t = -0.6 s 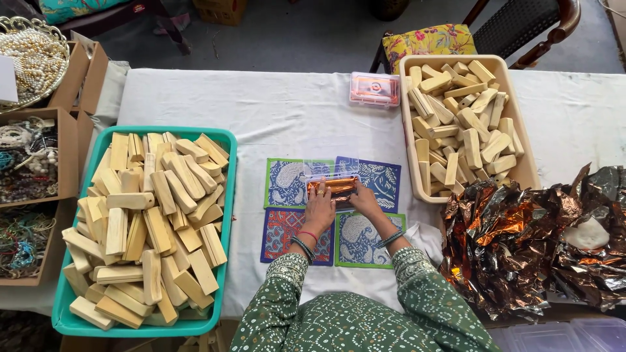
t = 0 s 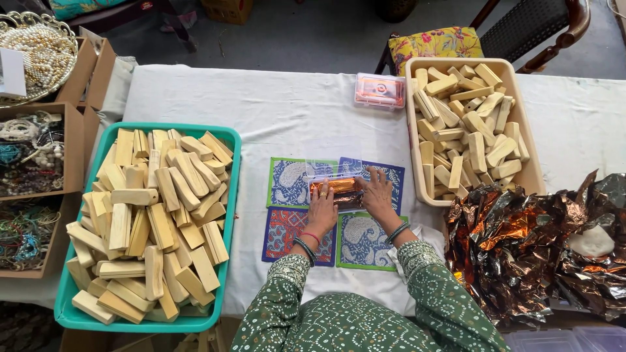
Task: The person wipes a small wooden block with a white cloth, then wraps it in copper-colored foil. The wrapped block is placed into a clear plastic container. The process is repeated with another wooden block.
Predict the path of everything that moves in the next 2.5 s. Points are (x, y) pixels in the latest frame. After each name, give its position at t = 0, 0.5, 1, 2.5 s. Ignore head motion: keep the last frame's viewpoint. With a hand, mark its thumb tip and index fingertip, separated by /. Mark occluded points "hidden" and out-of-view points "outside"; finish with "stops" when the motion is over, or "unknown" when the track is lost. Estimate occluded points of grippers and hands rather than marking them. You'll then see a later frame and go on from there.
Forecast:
left hand: (336, 205)/(330, 187) (315, 197)/(309, 185) (310, 210)/(309, 198) (323, 223)/(322, 203)
right hand: (369, 193)/(357, 177) (371, 186)/(371, 179) (367, 183)/(375, 174) (359, 212)/(360, 198)

